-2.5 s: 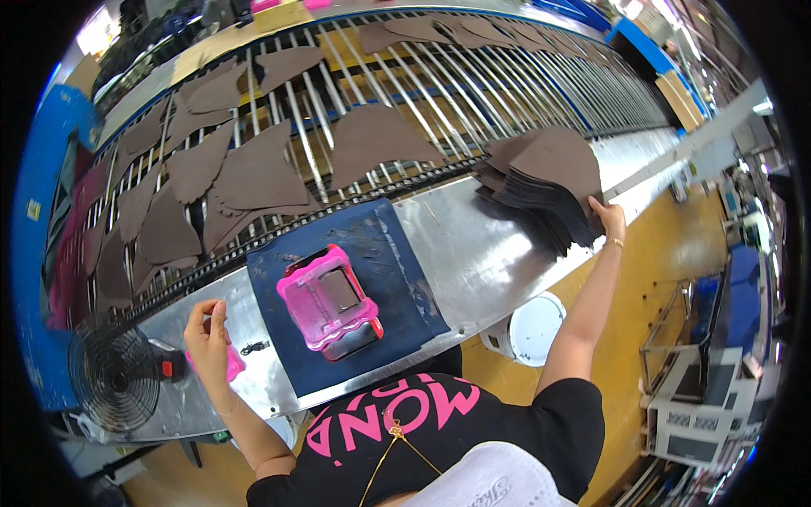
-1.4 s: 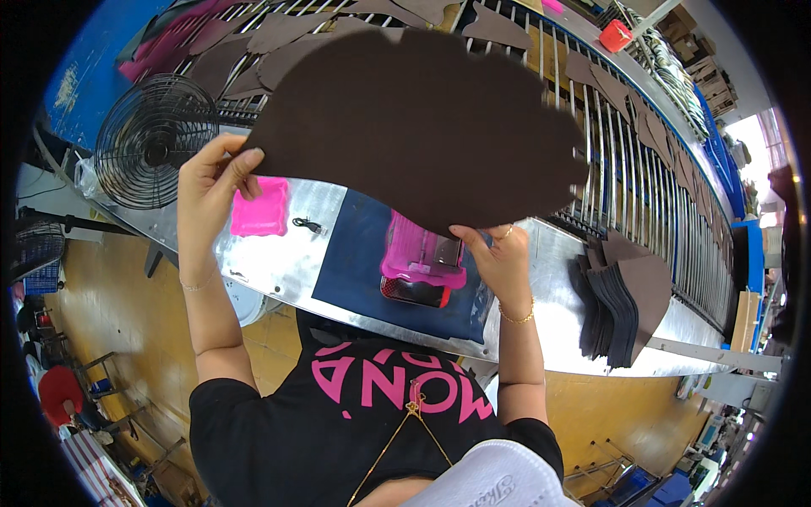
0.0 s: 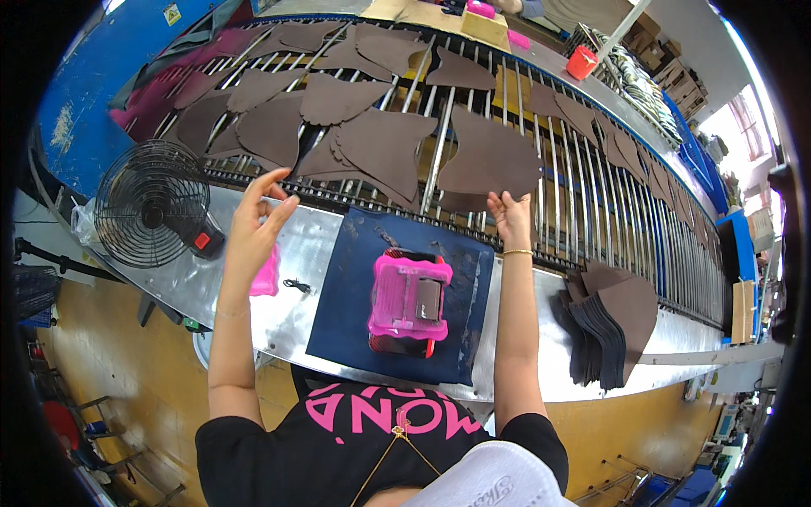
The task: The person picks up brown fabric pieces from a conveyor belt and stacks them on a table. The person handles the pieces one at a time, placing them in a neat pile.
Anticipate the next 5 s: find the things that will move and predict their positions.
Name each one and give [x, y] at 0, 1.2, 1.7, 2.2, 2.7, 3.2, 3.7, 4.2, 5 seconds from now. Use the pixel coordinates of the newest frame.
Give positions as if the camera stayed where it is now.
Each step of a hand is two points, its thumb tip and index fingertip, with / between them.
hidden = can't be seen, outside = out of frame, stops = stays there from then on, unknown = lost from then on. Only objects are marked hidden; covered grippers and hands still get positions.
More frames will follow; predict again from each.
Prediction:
brown scalloped fabric piece: [489, 157] [416, 177] stops
brown scalloped fabric piece: [631, 313] [635, 316] [607, 203] [402, 201] [526, 311] [612, 287] [503, 162] [443, 154] [443, 154]
left hand: [297, 203]/[291, 174] [341, 213]/[332, 177] [403, 220]/[398, 165] [259, 226]/[259, 221] [407, 285]/[411, 277] [585, 208]/[579, 202] [512, 94]/[519, 56] [321, 164]/[312, 123] [331, 203]/[329, 166]
right hand: [506, 192]/[517, 184] [636, 348]/[649, 357] [616, 291]/[620, 282] [436, 291]/[439, 281] [527, 338]/[534, 328] [635, 345]/[639, 340] [493, 205]/[493, 197] [469, 183]/[465, 196] [628, 345]/[634, 365]

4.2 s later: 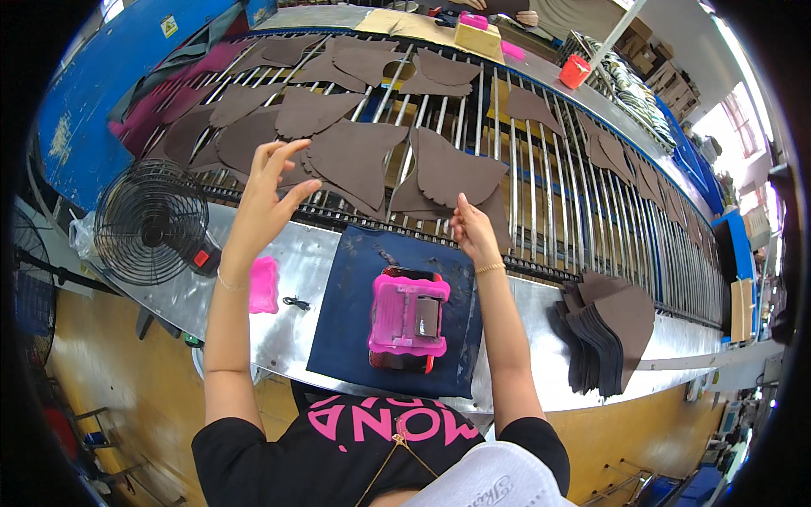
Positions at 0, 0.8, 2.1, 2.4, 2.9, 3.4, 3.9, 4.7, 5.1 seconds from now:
brown scalloped fabric piece: [630, 318] [626, 318] [363, 238] [407, 296] [549, 344] [587, 311] [549, 235] [456, 177] [446, 184]
left hand: [319, 184]/[309, 144] [329, 222]/[327, 186] [247, 234]/[249, 227] [315, 279]/[303, 273] [456, 329]/[455, 319] [544, 288]/[568, 237] [500, 199]/[495, 194] [422, 151]/[418, 149] [405, 160]/[401, 154]
right hand: [465, 198]/[461, 211] [626, 352]/[633, 372] [421, 311]/[426, 301] [474, 329]/[474, 325] [587, 367]/[588, 365] [660, 322]/[658, 315] [675, 238]/[681, 216] [643, 376]/[644, 378] [628, 363]/[636, 375]

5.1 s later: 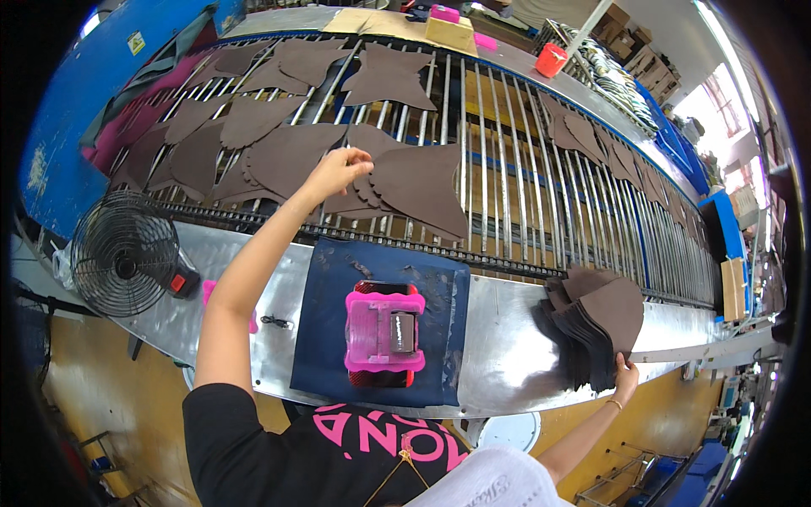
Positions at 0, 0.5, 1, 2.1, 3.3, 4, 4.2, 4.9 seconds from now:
brown scalloped fabric piece: [616, 312] [620, 312] [615, 212] [510, 338] [454, 159] stops
brown scalloped fabric piece: hidden hidden hidden [614, 316] [614, 316] [619, 314] [637, 303] [375, 209]
left hand: [370, 165]/[367, 158] [323, 238]/[322, 223] [389, 248]/[375, 183] [381, 329]/[380, 319] [290, 272]/[286, 244] [320, 274]/[318, 248] [331, 275]/[332, 250] [220, 255]/[219, 240]
right hand: [619, 354]/[629, 365] [629, 349]/[640, 354] [612, 319]/[629, 305] [511, 362]/[517, 354] [555, 271]/[549, 268] [627, 359]/[634, 366] [661, 348]/[666, 337] [419, 316]/[428, 310]

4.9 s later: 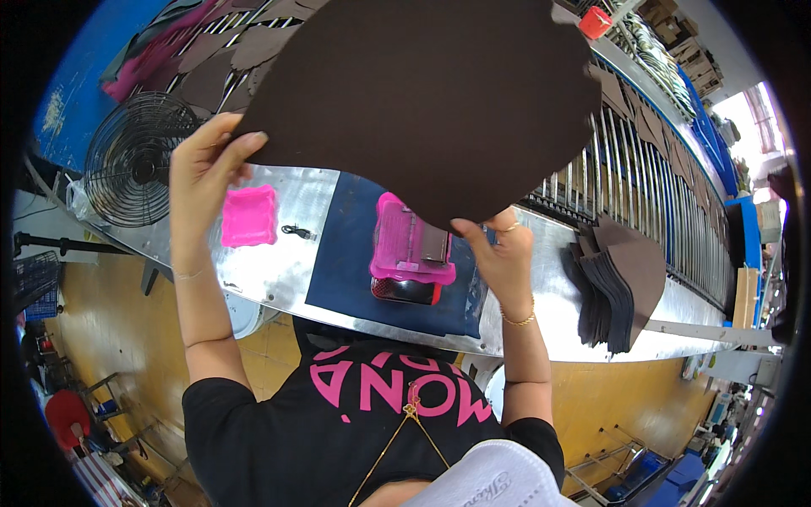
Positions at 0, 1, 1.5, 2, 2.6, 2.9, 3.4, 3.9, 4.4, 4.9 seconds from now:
brown scalloped fabric piece: [424, 101] [616, 240] [530, 142] [510, 143] stops
brown scalloped fabric piece: [640, 269] [640, 269] [640, 269] [640, 269] [640, 269] [640, 269] [640, 271] [682, 175] [398, 127] [513, 248]
left hand: [254, 139]/[255, 125] [492, 216]/[498, 202] [352, 148]/[344, 98] [336, 140]/[326, 98] [333, 157]/[323, 112] [337, 159]/[324, 116] [335, 164]/[323, 123] [419, 145]/[411, 88] [238, 161]/[242, 152] [386, 218]/[387, 213]
right hand: [456, 223]/[467, 217] [619, 291]/[624, 282] [568, 184]/[572, 178] [638, 301]/[645, 313] [634, 319]/[636, 335] [637, 317]/[635, 334] [643, 320]/[648, 328] [682, 281]/[691, 274] [437, 230]/[444, 215] [518, 284]/[524, 273]

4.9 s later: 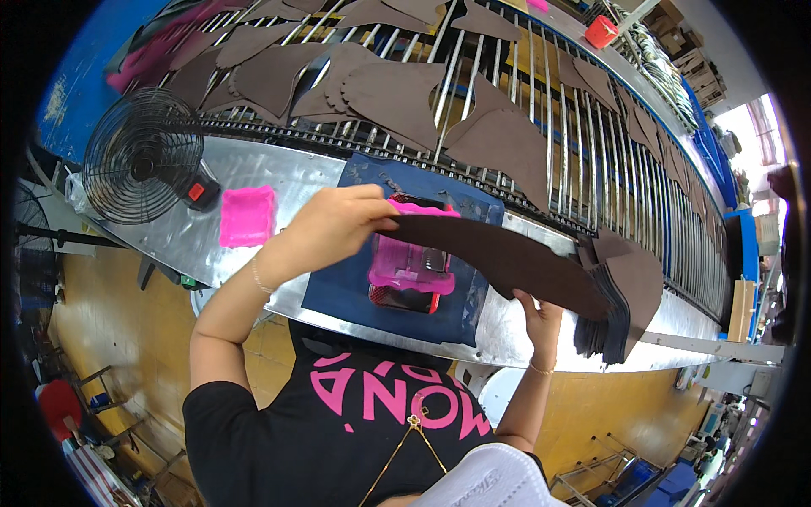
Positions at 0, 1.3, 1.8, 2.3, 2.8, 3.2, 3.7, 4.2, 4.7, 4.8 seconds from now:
brown scalloped fabric piece: [513, 260] [515, 115] [488, 112] stops
brown scalloped fabric piece: [637, 281] [637, 281] [637, 281] [639, 282] [668, 260] [516, 98] [407, 174] [600, 273] [588, 239] [573, 195]
left hand: [388, 226]/[388, 220] [313, 80]/[304, 50] [323, 127]/[312, 87] [322, 143]/[307, 96] [397, 189]/[404, 126] [348, 130]/[354, 123] [271, 202]/[270, 201] [455, 273]/[460, 253] [546, 210]/[545, 191] [526, 173]/[519, 170]
right hand: [516, 294]/[522, 283] [514, 134]/[521, 141] [636, 321]/[640, 334] [631, 323]/[624, 340] [668, 320]/[669, 315] [536, 215]/[538, 200] [465, 249]/[469, 240] [604, 315]/[607, 310] [669, 237]/[668, 227] [682, 228]/[688, 204]

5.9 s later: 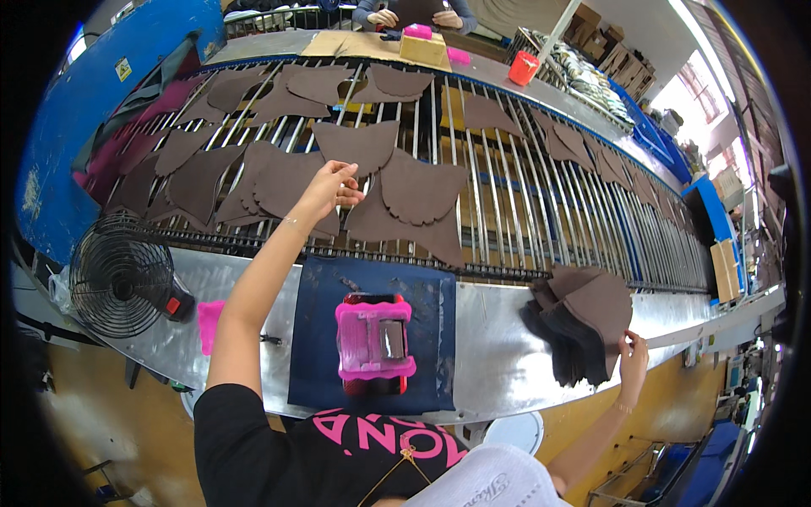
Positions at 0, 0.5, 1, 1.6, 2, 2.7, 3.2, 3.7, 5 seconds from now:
brown scalloped fabric piece: [603, 308] [603, 308] [603, 308] [614, 314] [582, 237] [367, 280] [551, 322] [511, 242] [384, 197]
brown scalloped fabric piece: hidden hidden hidden hidden hidden [600, 312] [600, 312] [600, 312] [527, 205]
left hand: [352, 165]/[350, 171] [357, 211]/[352, 197] [364, 193]/[351, 172] [381, 229]/[369, 200] [401, 247]/[397, 188] [252, 321]/[251, 320] [427, 352]/[432, 331] [456, 214]/[454, 208] [381, 256]/[382, 217]
right hand: [621, 339]/[628, 335] [612, 334]/[622, 345] [612, 335]/[624, 346] [631, 337]/[641, 334] [616, 297]/[616, 284] [433, 328]/[432, 323] [588, 358]/[589, 354] [640, 318]/[645, 307] [564, 302]/[565, 299]

